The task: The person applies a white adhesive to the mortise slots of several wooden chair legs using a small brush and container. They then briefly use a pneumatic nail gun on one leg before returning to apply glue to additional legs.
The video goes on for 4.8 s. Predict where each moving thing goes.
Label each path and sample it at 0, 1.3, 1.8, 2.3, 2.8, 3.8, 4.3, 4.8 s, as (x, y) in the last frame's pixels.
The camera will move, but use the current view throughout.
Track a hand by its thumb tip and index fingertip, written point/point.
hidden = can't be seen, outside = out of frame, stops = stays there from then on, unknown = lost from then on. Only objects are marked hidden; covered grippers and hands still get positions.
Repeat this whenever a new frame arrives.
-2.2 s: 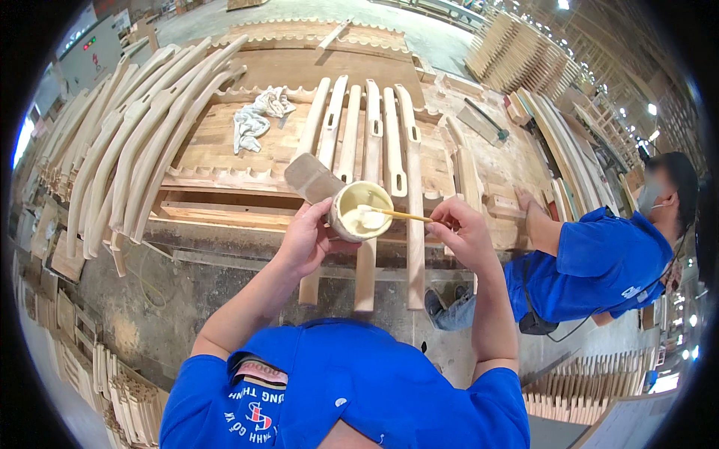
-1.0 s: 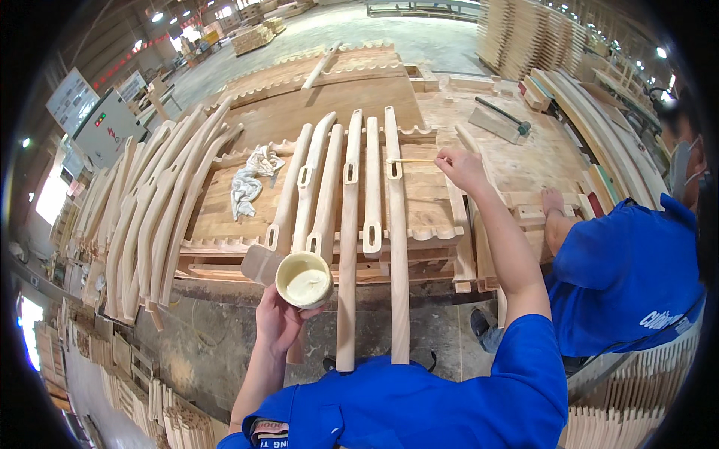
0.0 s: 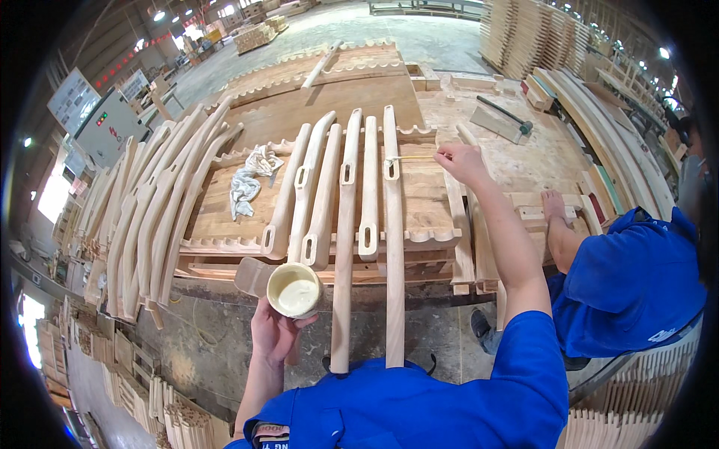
round glue cup with brown flap: (293, 290) (294, 297) (293, 297) (292, 297) (302, 296) (344, 289) (344, 287) (305, 298)
thin wooden glue brush: (413, 157) (415, 164) (418, 171) (416, 160) (405, 192) (379, 293) (404, 256) (405, 223)
right hand: (436, 158)/(440, 157) (437, 169)/(441, 170) (440, 168)/(444, 168) (438, 166)/(443, 167) (435, 196)/(439, 196) (411, 303)/(415, 297) (430, 267)/(429, 265) (428, 223)/(433, 220)

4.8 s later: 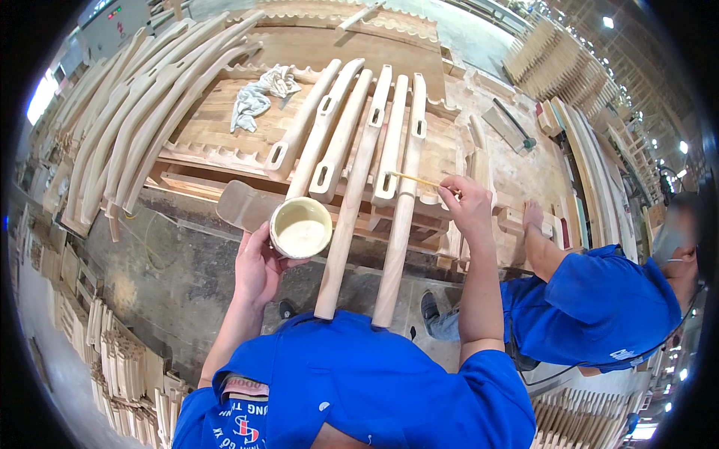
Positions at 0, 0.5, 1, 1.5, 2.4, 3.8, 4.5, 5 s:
round glue cup with brown flap: (301, 228) (297, 231) (298, 231) (296, 229) (292, 229) (257, 225) (266, 223) (278, 203)
thin wooden glue brush: (420, 181) (416, 190) (425, 182) (419, 194) (415, 176) (272, 238) (285, 252) (307, 220)
left hand: (263, 224)/(276, 216) (261, 228)/(270, 220) (261, 228)/(276, 218) (262, 227)/(273, 217) (259, 228)/(269, 218) (225, 210)/(238, 203) (237, 199)/(256, 200) (248, 182)/(265, 179)
right hand: (443, 188)/(447, 187) (440, 195)/(442, 193) (446, 193)/(450, 189) (444, 207)/(446, 204) (441, 187)/(443, 186) (306, 247)/(312, 248) (301, 282)/(305, 279) (337, 242)/(331, 248)

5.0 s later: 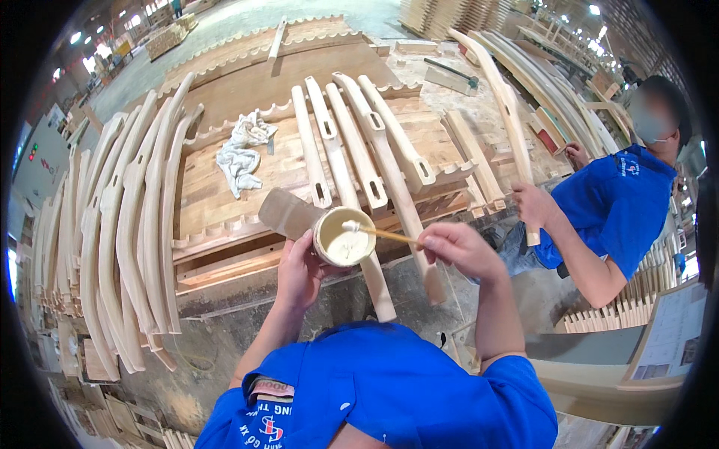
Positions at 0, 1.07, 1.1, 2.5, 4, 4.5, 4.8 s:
round glue cup with brown flap: (344, 237) (286, 251) (285, 250) (287, 247) (282, 247) (282, 243) (305, 246)
thin wooden glue brush: (389, 235) (392, 121) (393, 119) (395, 117) (396, 124) (418, 141) (355, 225)
left hand: (306, 233)/(314, 223) (257, 254)/(275, 239) (257, 254)/(275, 238) (257, 249)/(275, 235) (256, 249)/(271, 236) (250, 247)/(267, 234) (269, 244)/(274, 237)
right hand: (427, 237)/(421, 245) (415, 118)/(413, 119) (415, 117)/(414, 118) (416, 120)/(418, 121) (419, 128)/(421, 123) (446, 152)/(445, 149) (409, 213)/(410, 206)

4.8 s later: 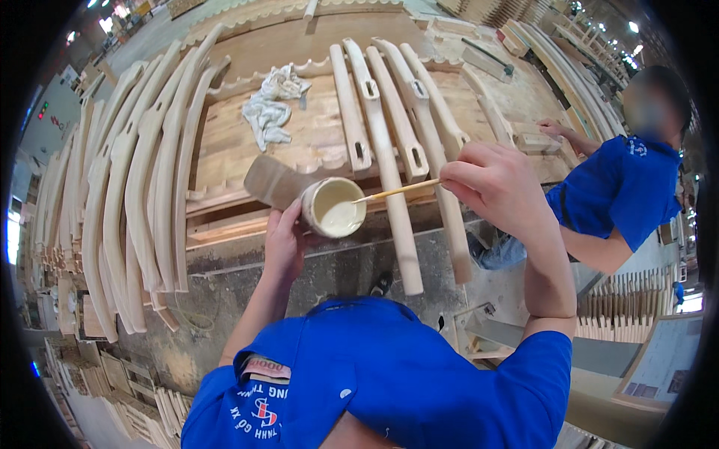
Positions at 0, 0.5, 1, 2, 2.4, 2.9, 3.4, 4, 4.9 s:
round glue cup with brown flap: (334, 208) (332, 225) (364, 216) (314, 228) (317, 228) (314, 227) (314, 230) (312, 231) (312, 237)
thin wooden glue brush: (398, 190) (382, 229) (407, 232) (437, 151) (433, 150) (440, 145) (447, 170) (439, 168) (434, 158)
left hand: (295, 202)/(300, 196) (294, 216)/(305, 206) (322, 203)/(333, 193) (281, 238)/(296, 219) (284, 239)/(299, 219) (286, 236)/(292, 218) (281, 238)/(295, 218) (279, 241)/(294, 221) (282, 250)/(296, 229)
right hand: (455, 184)/(458, 178) (425, 232)/(430, 226) (442, 242)/(440, 240) (468, 147)/(470, 146) (464, 147)/(467, 144) (472, 148)/(475, 146) (478, 168)/(481, 164) (473, 170)/(476, 166) (467, 157)/(470, 155)

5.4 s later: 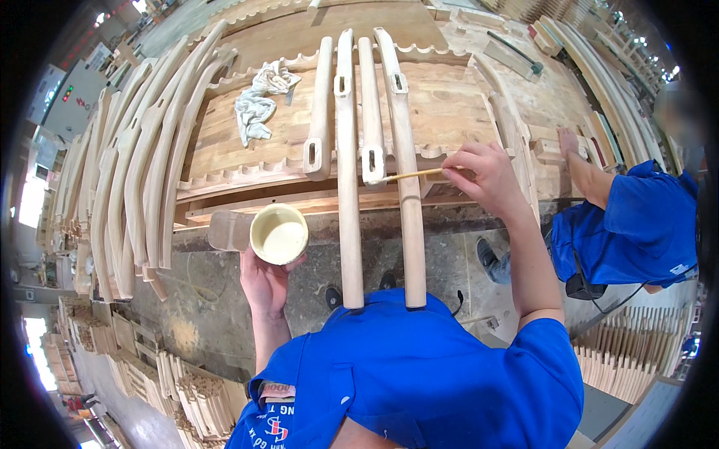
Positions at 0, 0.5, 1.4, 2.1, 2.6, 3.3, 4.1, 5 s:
round glue cup with brown flap: (279, 235) (277, 233) (270, 244) (276, 237) (296, 197) (289, 188) (297, 184) (267, 185)
thin wooden glue brush: (412, 174) (409, 143) (421, 79) (418, 77) (377, 113) (337, 186) (335, 187) (342, 171)
left hand: (246, 245)/(262, 224) (246, 244)/(261, 222) (242, 257)/(252, 237) (249, 248)/(260, 228) (258, 206)/(272, 190) (251, 185)/(267, 175) (263, 179)/(282, 171) (241, 186)/(260, 179)
right hand: (449, 171)/(453, 167) (442, 144)/(446, 142) (444, 85)/(446, 84) (443, 85)/(446, 82) (432, 105)/(438, 102) (374, 191)/(376, 183) (355, 225)/(350, 217) (368, 197)/(369, 191)

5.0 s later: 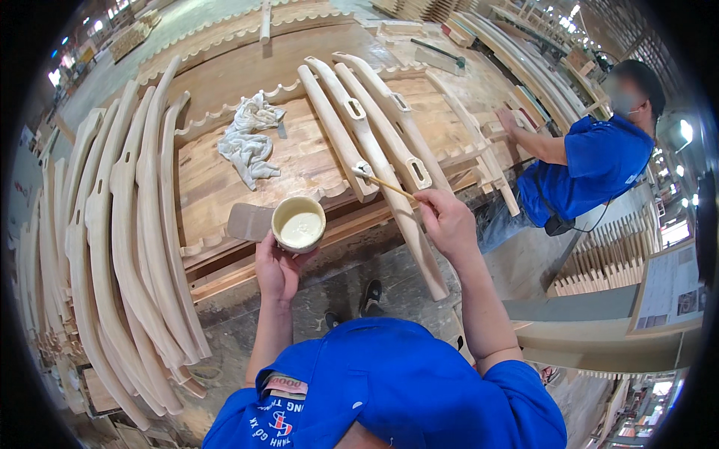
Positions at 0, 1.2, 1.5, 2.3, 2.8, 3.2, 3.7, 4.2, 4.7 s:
thin wooden glue brush: (390, 186) (402, 194) (392, 178) (389, 183) (397, 193) (404, 191) (395, 170) (382, 187) (404, 199)
right hand: (424, 203)/(420, 198) (436, 210)/(432, 202) (435, 200)/(430, 193) (431, 203)/(426, 195) (433, 203)/(428, 196) (438, 202)/(433, 196) (431, 194)/(427, 185) (428, 202)/(422, 195) (442, 222)/(437, 212)

